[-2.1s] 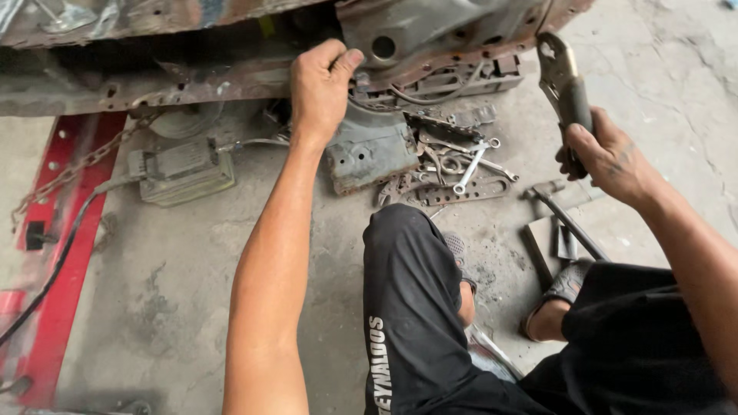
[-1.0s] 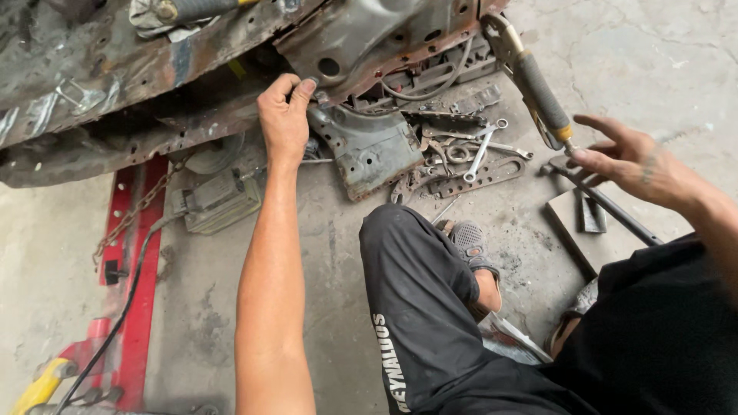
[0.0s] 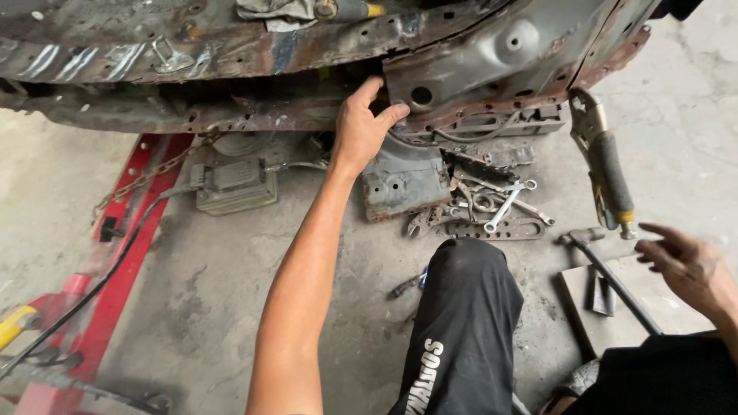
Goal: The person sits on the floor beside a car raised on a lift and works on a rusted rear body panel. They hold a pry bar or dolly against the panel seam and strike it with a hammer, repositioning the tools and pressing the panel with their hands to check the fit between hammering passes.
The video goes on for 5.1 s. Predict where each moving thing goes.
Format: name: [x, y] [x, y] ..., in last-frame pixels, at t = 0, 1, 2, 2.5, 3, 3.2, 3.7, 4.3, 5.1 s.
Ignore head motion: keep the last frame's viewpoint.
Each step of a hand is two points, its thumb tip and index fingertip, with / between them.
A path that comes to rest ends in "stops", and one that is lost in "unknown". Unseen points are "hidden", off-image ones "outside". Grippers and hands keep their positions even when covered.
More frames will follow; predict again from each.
locking pliers with grey grip: [602, 159] [601, 151] [587, 148] stops
left hand: [406, 108]/[393, 86] [406, 90]/[394, 89] [393, 92]/[378, 103] [413, 97]/[400, 105] outside outside outside outside outside
right hand: [640, 243]/[640, 225] [589, 185]/[610, 144] [578, 186]/[589, 151] [582, 179]/[588, 147] [577, 180]/[582, 148] [585, 176]/[592, 144] stops

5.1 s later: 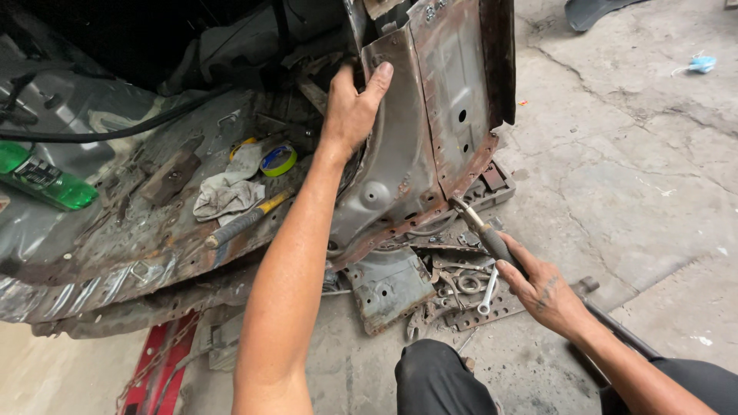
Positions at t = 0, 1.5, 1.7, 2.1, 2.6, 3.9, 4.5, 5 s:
left hand: [388, 65]/[380, 67] [385, 53]/[372, 31] [384, 55]/[370, 32] [376, 61]/[366, 29] [367, 61]/[361, 34] [400, 40]/[391, 28] [388, 49]/[382, 46] [368, 53]/[367, 39]
right hand: [499, 264]/[498, 231] [496, 266]/[495, 235] [496, 266]/[495, 235] [494, 270]/[495, 239] [492, 272]/[492, 240] [435, 183]/[424, 129] [500, 247]/[498, 204] [496, 281]/[496, 246]

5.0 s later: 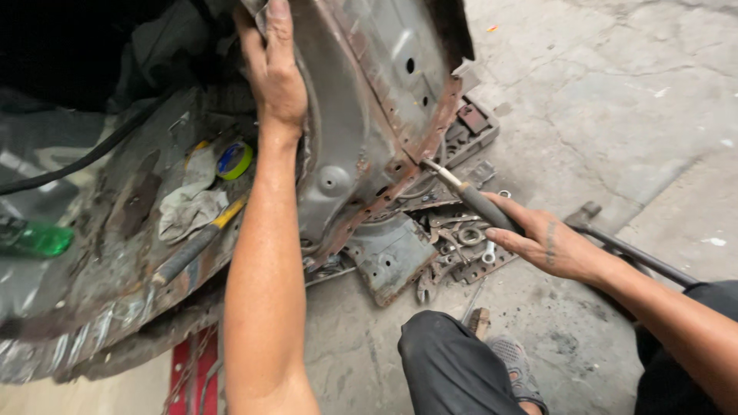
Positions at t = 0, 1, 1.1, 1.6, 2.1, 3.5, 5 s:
left hand: [276, 7]/outside [269, 10]/outside [270, 15]/outside [263, 14]/outside [263, 16]/outside [269, 8]/outside [319, 65]/[295, 36]
right hand: [486, 234]/[480, 196] [481, 231]/[475, 190] [482, 232]/[476, 191] [481, 234]/[477, 193] [480, 234]/[475, 192] [487, 229]/[478, 191] [483, 217]/[480, 184]

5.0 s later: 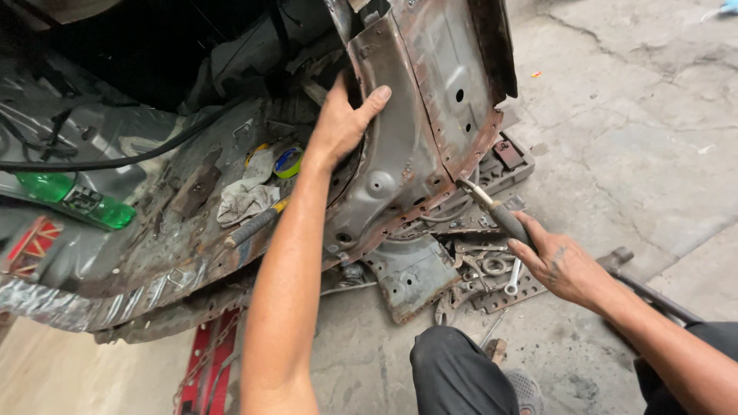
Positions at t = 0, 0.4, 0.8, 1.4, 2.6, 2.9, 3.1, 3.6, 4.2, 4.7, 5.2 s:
locking pliers with grey grip: [502, 216] [501, 218] [500, 217] [500, 216] [501, 218] [507, 217] [514, 225] [510, 215] stops
hammer with yellow and grey handle: [280, 206] [280, 206] [280, 206] [280, 206] [280, 206] [280, 206] [280, 206] [280, 206] [273, 161] [569, 87] [474, 137]
left hand: [385, 91]/[366, 67] [370, 64]/[361, 64] [371, 62]/[362, 51] [374, 59]/[366, 46] [371, 44]/[363, 36] [373, 39]/[364, 31] unknown
right hand: [512, 242]/[512, 212] [510, 246]/[511, 214] [509, 245]/[510, 214] [509, 243]/[511, 214] [510, 246]/[515, 216] [515, 244]/[520, 212] [560, 243]/[557, 222] [306, 267]/[254, 245] [269, 157]/[270, 150] [548, 166]/[550, 114] [491, 181]/[490, 144]

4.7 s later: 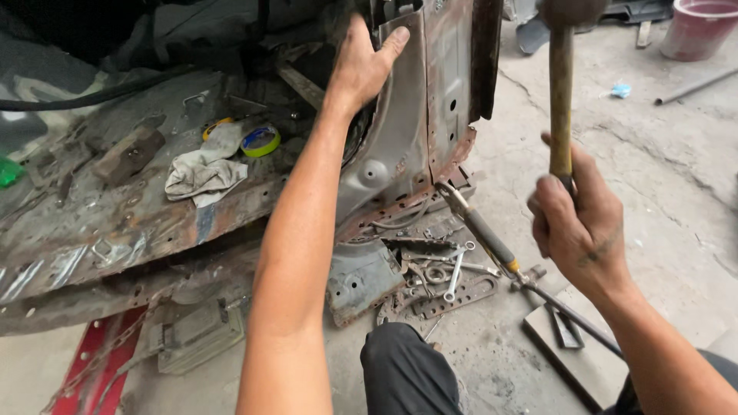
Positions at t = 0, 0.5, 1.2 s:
hammer with yellow and grey handle: [560, 121] [459, 151] [436, 130]
left hand: [402, 32]/[371, 15] [402, 34]/outside [405, 34]/[376, 4]
right hand: [541, 180]/[542, 140] [469, 192]/[474, 160] [467, 161]/[457, 126]

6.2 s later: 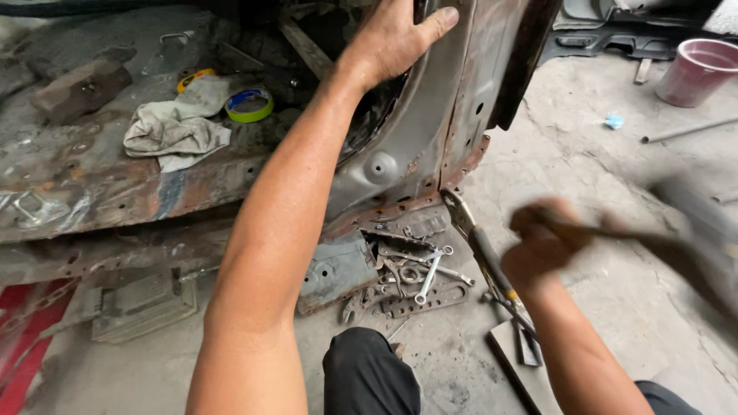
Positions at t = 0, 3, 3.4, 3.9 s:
hammer with yellow and grey handle: [605, 234] [460, 186] [452, 182] [496, 154]
right hand: [513, 193]/[524, 162] [468, 218]/[477, 181] [461, 218]/[471, 180] [502, 195]/[513, 157]

